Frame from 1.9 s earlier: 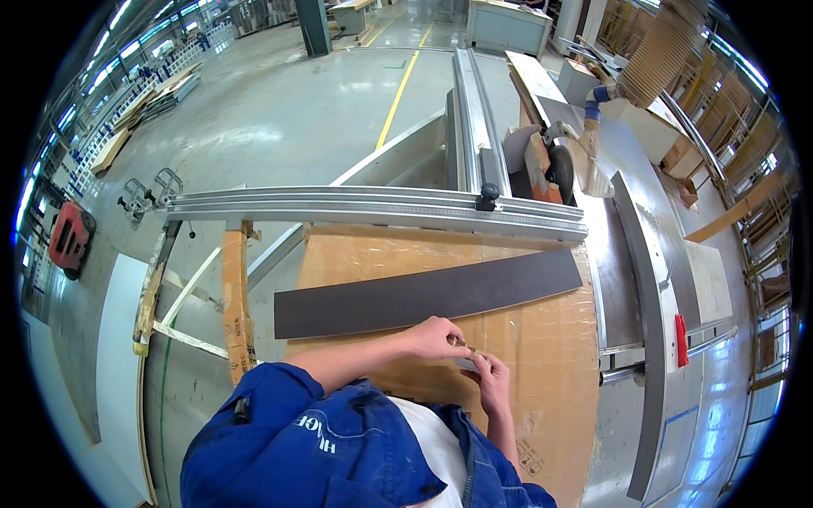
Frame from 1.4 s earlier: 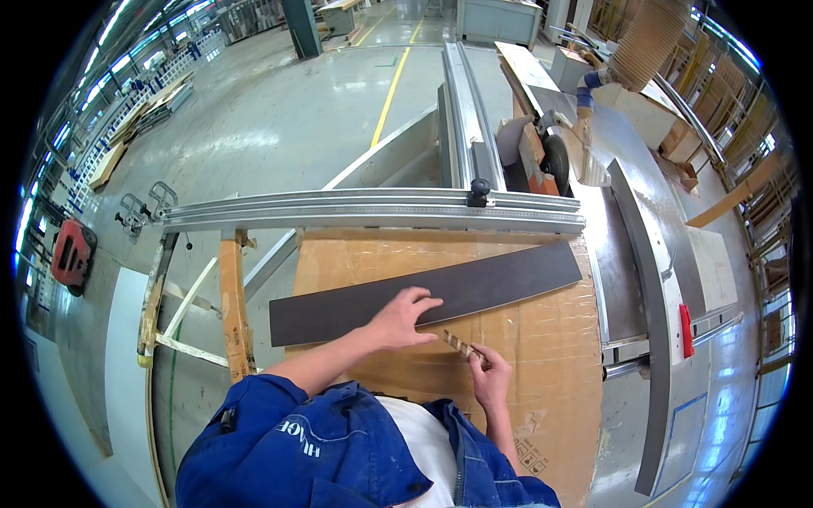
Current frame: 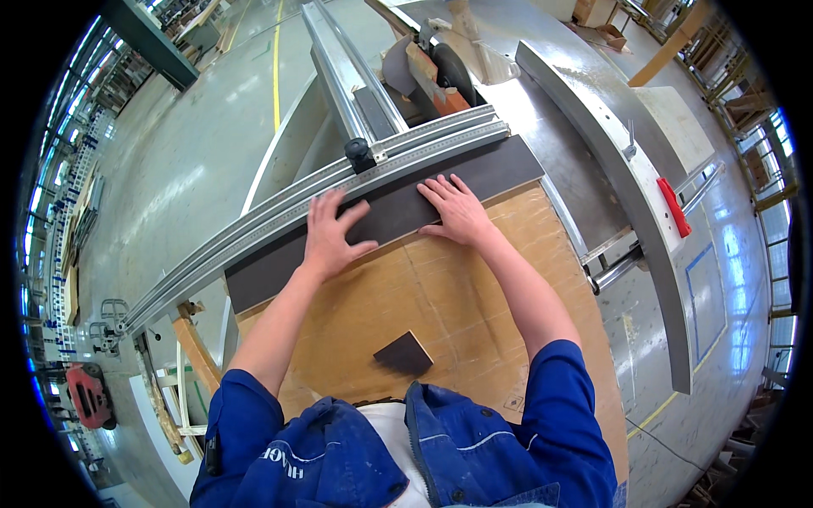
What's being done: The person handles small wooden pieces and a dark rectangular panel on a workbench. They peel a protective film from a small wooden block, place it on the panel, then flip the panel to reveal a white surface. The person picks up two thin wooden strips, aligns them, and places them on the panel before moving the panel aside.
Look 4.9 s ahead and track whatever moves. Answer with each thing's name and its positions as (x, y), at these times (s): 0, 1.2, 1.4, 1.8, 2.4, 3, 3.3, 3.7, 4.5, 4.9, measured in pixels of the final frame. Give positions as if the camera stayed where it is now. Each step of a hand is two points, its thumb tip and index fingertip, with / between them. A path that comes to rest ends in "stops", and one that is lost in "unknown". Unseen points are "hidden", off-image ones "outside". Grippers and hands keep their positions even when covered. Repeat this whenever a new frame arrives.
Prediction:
long panel, dark on one side and white on the other: (387, 212) (391, 182) (388, 177) (381, 172) (374, 162) (361, 148) (356, 144) (346, 141) (331, 163) (329, 170)
cardboard-covered sliding saw table with aluminium fence: (413, 298) (413, 298) (404, 277) (406, 271) (398, 259) (392, 246) (389, 239) (383, 232) stops
left hand: (368, 238)/(360, 202) (347, 179)/(328, 150) (344, 174)/(324, 147) (340, 170)/(323, 145) (330, 156)/(318, 134) (324, 142)/(313, 121) (321, 137)/(310, 117) (321, 134)/(308, 115) (288, 187)/(270, 171) (254, 215)/(227, 210)
right hand: (421, 230)/(423, 184) (418, 205)/(423, 174) (422, 195)/(432, 168) (418, 183)/(422, 154) (409, 170)/(410, 140) (401, 154)/(401, 127) (397, 149)/(397, 122) (396, 153)/(395, 127) (420, 213)/(416, 185) (424, 223)/(421, 199)

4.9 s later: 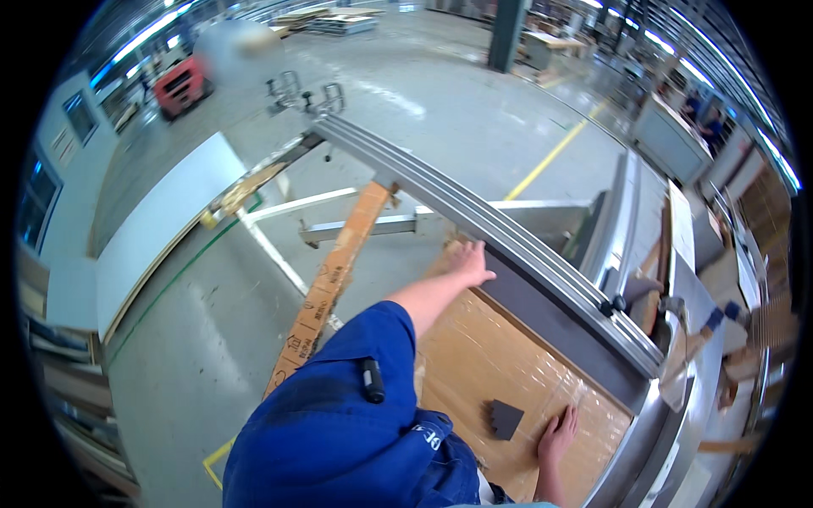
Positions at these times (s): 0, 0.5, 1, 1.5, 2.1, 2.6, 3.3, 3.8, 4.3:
long panel, dark on one side and white on the other: (559, 324) (548, 333) (512, 369) (547, 407) (571, 479) (510, 503) outside (566, 502) (562, 502)
cardboard-covered sliding saw table with aluminium fence: (521, 381) (517, 382) (521, 349) stops
left hand: (491, 277)/(478, 242) (468, 316)/(503, 274) (408, 372)/(456, 318) (371, 410)/(390, 355) (474, 500)/(485, 491) outside/(455, 501) outside/(543, 494) outside/(559, 495) outside/(557, 498)
right hand: (554, 420)/(570, 406) (553, 426)/(565, 415) (561, 402)/(551, 383) (577, 420)/(568, 390) outside outside outside outside outside

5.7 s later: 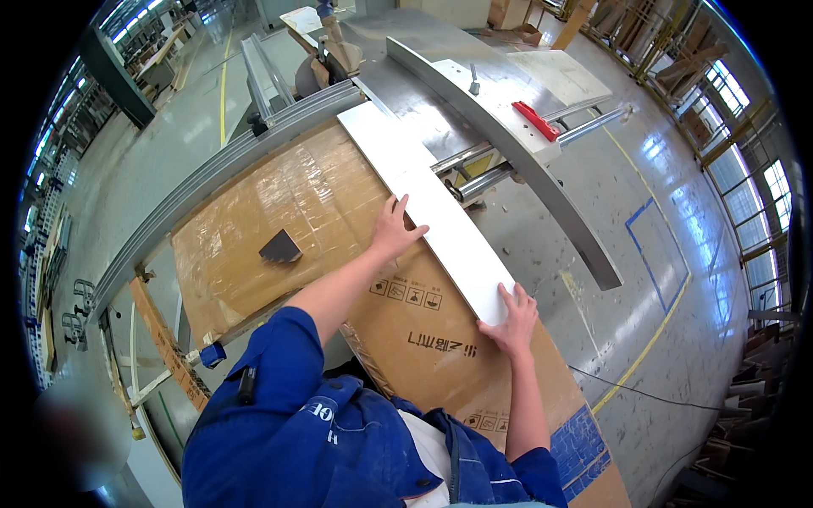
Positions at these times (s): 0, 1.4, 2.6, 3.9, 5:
left hand: (422, 225)/(402, 196) (423, 215)/(402, 189) (419, 211)/(401, 191) (414, 209)/(397, 190) (337, 316)/(343, 325)
right hand: (483, 325)/(502, 287) (492, 300)/(511, 278) (472, 297)/(481, 271) (475, 301)/(468, 273) unknown

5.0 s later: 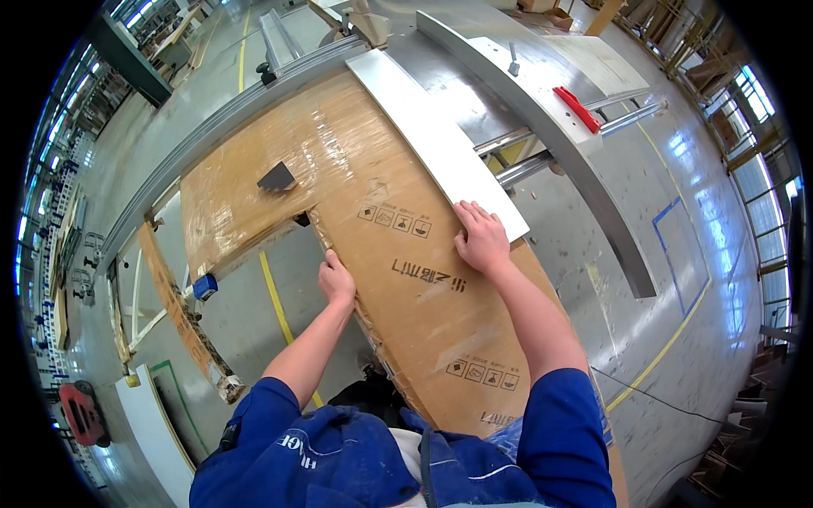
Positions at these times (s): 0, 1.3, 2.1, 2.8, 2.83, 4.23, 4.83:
cardboard-covered sliding saw table with aluminium fence: (286, 146) (271, 146) (256, 160) (258, 162) (258, 162) (274, 147) (276, 146)
left hand: (328, 250)/(336, 265) (340, 250)/(348, 266) (349, 245)/(355, 260) (347, 244)/(354, 258) (347, 244)/(354, 258) (334, 244)/(342, 259) (333, 245)/(341, 260)

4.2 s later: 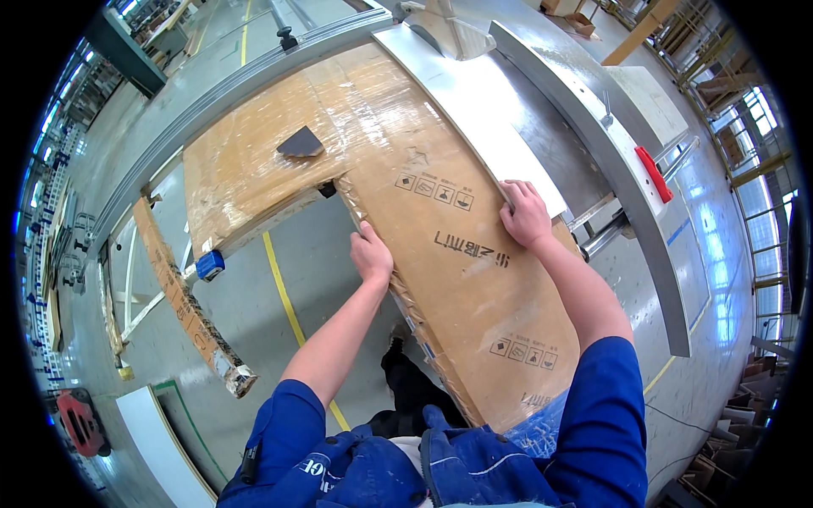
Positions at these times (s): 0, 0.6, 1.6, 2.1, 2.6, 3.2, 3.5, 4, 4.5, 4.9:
cardboard-covered sliding saw table with aluminium fence: (305, 114) (312, 113) (328, 108) (326, 110) (318, 110) (312, 108) (310, 108) (310, 111) (315, 111) (319, 111)

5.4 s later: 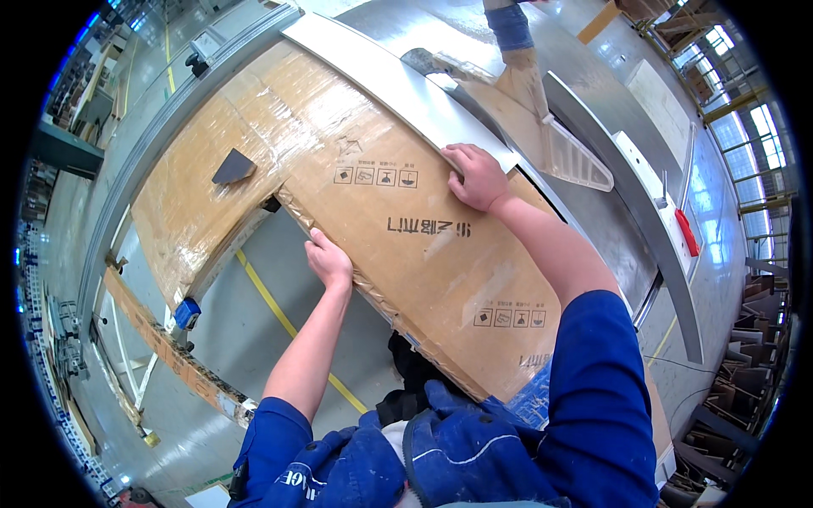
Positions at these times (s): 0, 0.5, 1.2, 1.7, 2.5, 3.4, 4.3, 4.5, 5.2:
long panel, dark on one side and white on the other: (404, 86) (398, 83) (393, 87) (388, 94) (326, 108) (322, 213) (363, 316) (327, 323) (263, 348)
cardboard-covered sliding saw table with aluminium fence: (235, 130) (221, 127) (243, 89) (243, 89) (243, 89) (172, 210) (156, 250) (140, 254) (202, 200)
left hand: (312, 228)/(324, 242) (312, 228)/(322, 243) (310, 167)/(306, 173) (320, 87)/(361, 50) (265, 90)/(313, 43) (246, 367)/(203, 373) (263, 379)/(221, 382) (266, 382)/(224, 385) (293, 386)/(256, 380)
right hand: (457, 172)/(447, 152) (456, 177)/(447, 155) (432, 286)/(431, 259) (434, 294)/(431, 263) (449, 213)/(469, 174) (476, 369)/(471, 358) (502, 450)/(513, 440) (491, 449)/(510, 435) (479, 397)/(486, 379)

